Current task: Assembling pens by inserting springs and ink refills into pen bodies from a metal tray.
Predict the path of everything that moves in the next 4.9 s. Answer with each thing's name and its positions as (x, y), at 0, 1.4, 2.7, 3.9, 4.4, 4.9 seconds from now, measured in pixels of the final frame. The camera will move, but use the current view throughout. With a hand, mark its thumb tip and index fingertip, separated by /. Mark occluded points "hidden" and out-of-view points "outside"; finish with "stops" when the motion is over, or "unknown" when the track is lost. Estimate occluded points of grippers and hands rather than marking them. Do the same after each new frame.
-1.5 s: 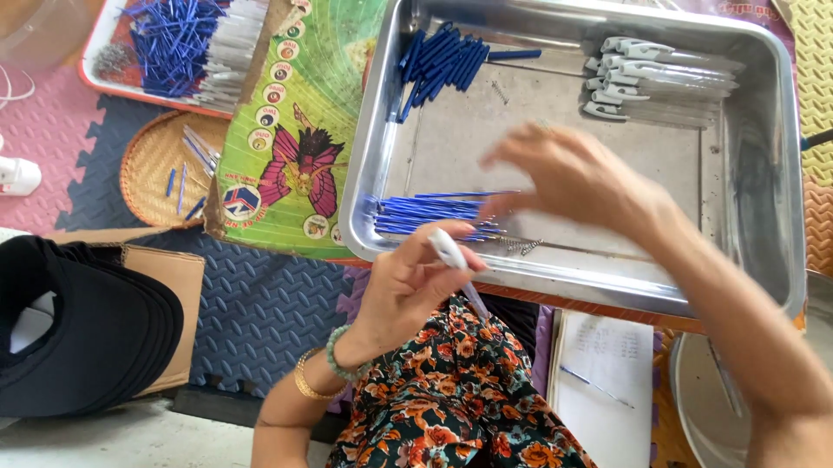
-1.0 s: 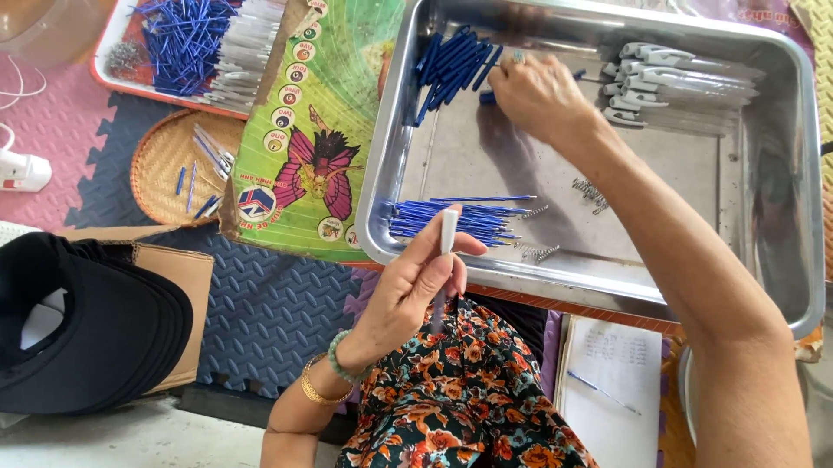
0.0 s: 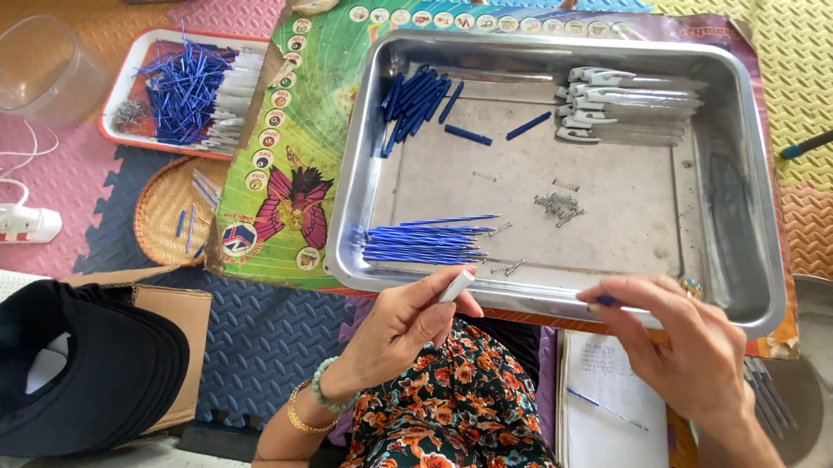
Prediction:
clear pen barrel with white clip: (445, 299) (496, 306) (493, 304) (656, 373) (777, 382) (714, 377)
dark blue pen plunger: (607, 300) (576, 278) (570, 285) (744, 373) hidden hidden
left hand: (452, 312)/(474, 266) (500, 316)/(533, 278) (501, 323)/(528, 286) (560, 374)/(592, 336) (444, 312)/(455, 281) (446, 267)/(466, 216)
right hand: (596, 312)/(608, 282) (580, 288)/(615, 255) (571, 291)/(602, 272) (680, 370)/(630, 337) (785, 368)/(794, 369) outside/(828, 206)

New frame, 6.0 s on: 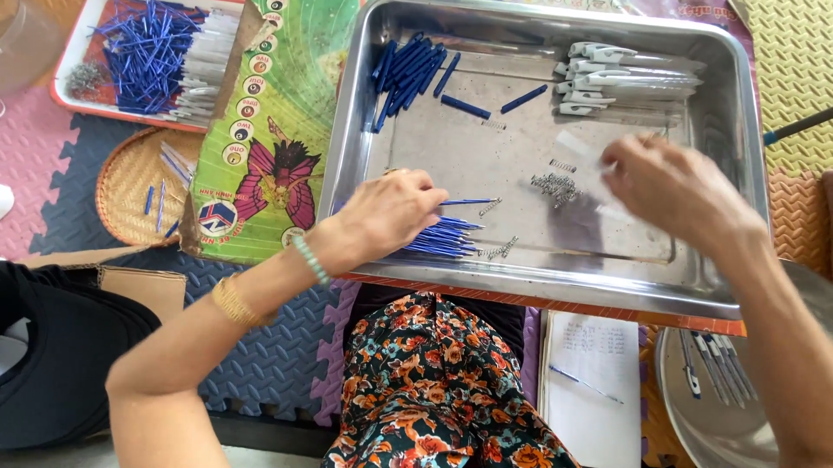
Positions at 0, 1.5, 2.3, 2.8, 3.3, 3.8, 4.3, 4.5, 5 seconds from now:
clear pen barrel with white clip: (601, 156) (606, 226) (606, 226) (596, 222) (552, 257) (491, 229) (401, 249) (420, 238) (471, 267)
thin blue ink refill: (449, 203) (481, 245) (462, 276) (435, 214) (433, 188) (479, 163) hidden hidden hidden
small metal spring: hidden (545, 261) (494, 293) (483, 254) (491, 234) hidden hidden hidden hidden
dark blue pen plunger: (466, 107) (466, 107) (466, 107) (466, 107) (466, 107) (466, 107) (458, 110) (468, 115) (564, 202)
left hand: (432, 214)/(437, 198) (449, 241)/(476, 233) (486, 300)/(504, 266) (462, 238)/(473, 208) (459, 212)/(470, 169) (486, 291)/(484, 176) (411, 254)/(419, 194) (427, 248)/(428, 187) (470, 273)/(485, 226)
right hand: (612, 173)/(621, 163) (560, 276)/(560, 259) (493, 311)/(498, 295) (619, 237)/(615, 221) (580, 272)/(578, 249) (509, 271)/(511, 248) (480, 114)/(476, 105) (482, 120)/(472, 96) (575, 202)/(577, 158)

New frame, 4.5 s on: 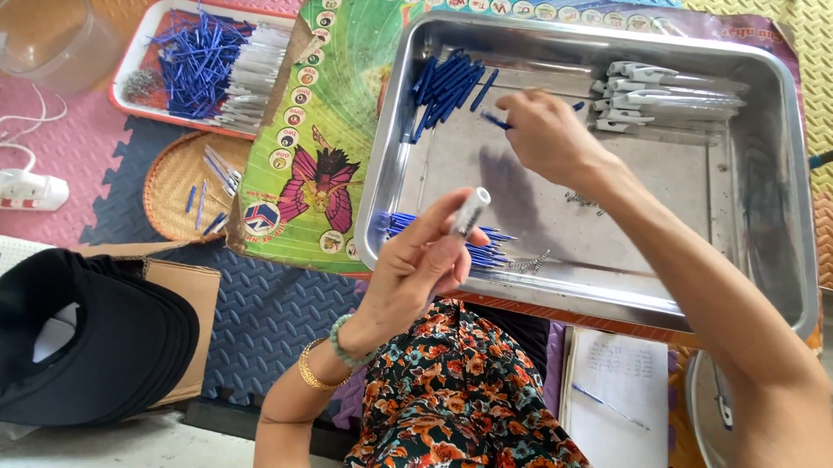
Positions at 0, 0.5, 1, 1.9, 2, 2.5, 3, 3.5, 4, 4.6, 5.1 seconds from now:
clear pen barrel with white clip: (458, 234) (503, 266) (517, 274) (518, 276) (518, 277) (522, 278) (533, 277) (718, 392) (766, 394) hidden hidden
dark blue pen plunger: (501, 124) (599, 209) (616, 226) (603, 248) (602, 249) (600, 252) hidden hidden hidden hidden hidden
left hand: (459, 247)/(464, 188) (498, 275)/(516, 230) (515, 296)/(534, 242) (520, 297)/(546, 257) (518, 297)/(545, 257) (521, 298)/(547, 259) (531, 301)/(555, 259) (591, 387)/(628, 333) (446, 386)/(459, 365) (459, 215)/(461, 203) (468, 213)/(464, 211)
right hand: (514, 129)/(505, 106) (608, 211)/(612, 168) (620, 231)/(653, 199) (590, 251)/(603, 239) (590, 255)/(599, 237) (584, 260)/(618, 229) (570, 294)/(578, 255) (832, 418)/(701, 378) (775, 376)/(781, 384) (588, 258)/(575, 243) (556, 242)/(549, 236)

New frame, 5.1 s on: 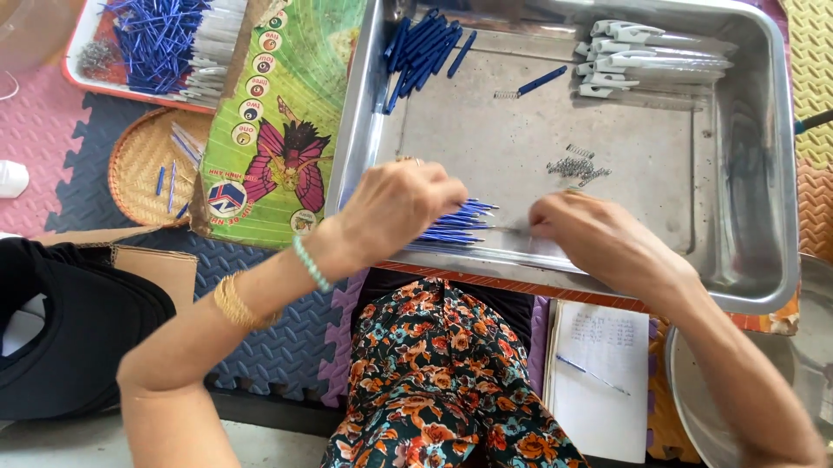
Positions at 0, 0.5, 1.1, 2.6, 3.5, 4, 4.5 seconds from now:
thin blue ink refill: (449, 208) (471, 232) (478, 247) (449, 232) (414, 184) (441, 172) hidden
small metal spring: (527, 227) (546, 250) (533, 264) (481, 272) (478, 232) hidden hidden
clear pen barrel with white clip: hidden hidden hidden (659, 105) (537, 251) (518, 235) (475, 194)
left hand: (451, 200)/(447, 199) (468, 234)/(484, 226) (479, 247)/(490, 242) (475, 267)/(478, 230) (449, 219)/(453, 184) (486, 216)/(486, 176) (483, 212)/(484, 153)
right hand: (542, 228)/(535, 222) (561, 265)/(562, 244) (543, 276)/(547, 258) (642, 144)/(647, 109) (557, 270)/(548, 247) (526, 259)/(527, 232) (557, 113)/(554, 100)

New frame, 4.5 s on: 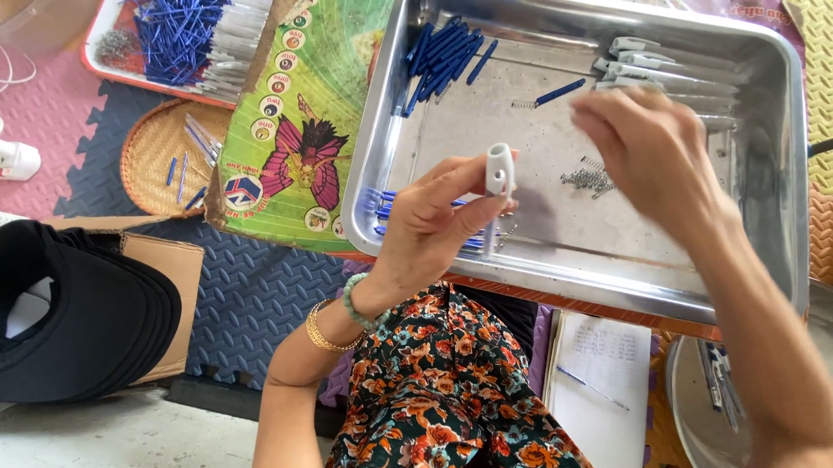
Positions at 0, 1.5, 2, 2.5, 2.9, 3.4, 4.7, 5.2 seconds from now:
clear pen barrel with white clip: (496, 195) (541, 236) (541, 257) (542, 285) (538, 294) (536, 281) (516, 281) (520, 287)
dark blue pen plunger: (560, 91) (638, 173) (650, 208) (644, 257) (633, 270) (641, 250) (633, 274) (622, 303)
left hand: (502, 213)/(508, 154) (543, 253)/(574, 185) (541, 276)/(577, 212) (545, 307)/(586, 259) (541, 316)/(579, 266) (537, 303)/(584, 248) (555, 307)/(577, 265) (574, 311)/(581, 281)
right hand: (579, 117)/(576, 104) (628, 188)/(685, 140) (638, 219)/(701, 180) (624, 274)/(681, 234) (639, 285)/(634, 255) (645, 257)/(677, 231) (634, 281)/(657, 263) (604, 320)/(630, 290)

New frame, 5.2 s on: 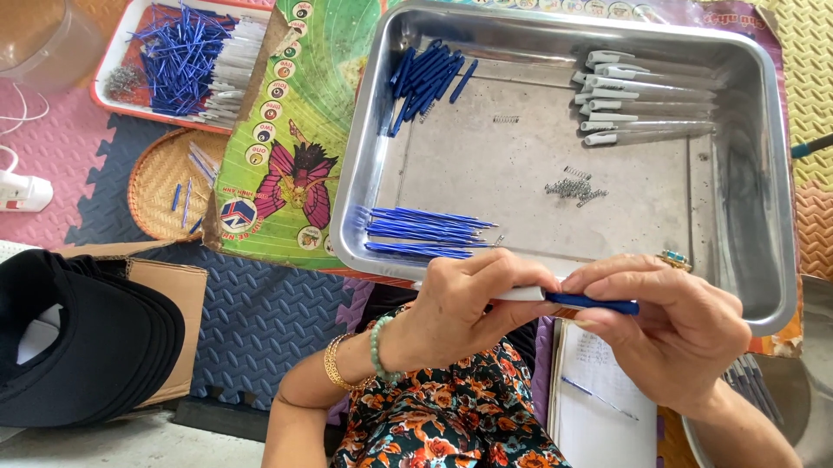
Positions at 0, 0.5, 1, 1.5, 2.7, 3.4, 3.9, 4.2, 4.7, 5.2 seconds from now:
clear pen barrel with white clip: (495, 292) (495, 312) (505, 285) (501, 291) (514, 292) (528, 288) (516, 307) (538, 316) (533, 318) (527, 313)
dark blue pen plunger: (592, 303) (598, 325) (638, 293) (602, 289) hidden (581, 278) (570, 283) (582, 304) (586, 306) (598, 300)
left hand: (549, 314)/(551, 283) (548, 329)/(545, 311) (517, 299)/(544, 254) (522, 311)/(540, 277) (533, 308)/(544, 275) (543, 316)/(556, 272) (520, 300)/(552, 283) (530, 327)/(552, 303) (529, 327)/(554, 304) (530, 335)/(558, 303)
right hand: (576, 321)/(599, 291) (607, 339)/(609, 302) (659, 299)/(658, 280) (617, 295)/(620, 277) (567, 308)/(565, 283) (578, 295)/(587, 271) (574, 293)/(574, 273) (547, 342)/(547, 287) (579, 317)/(579, 299) (608, 304)/(601, 290)

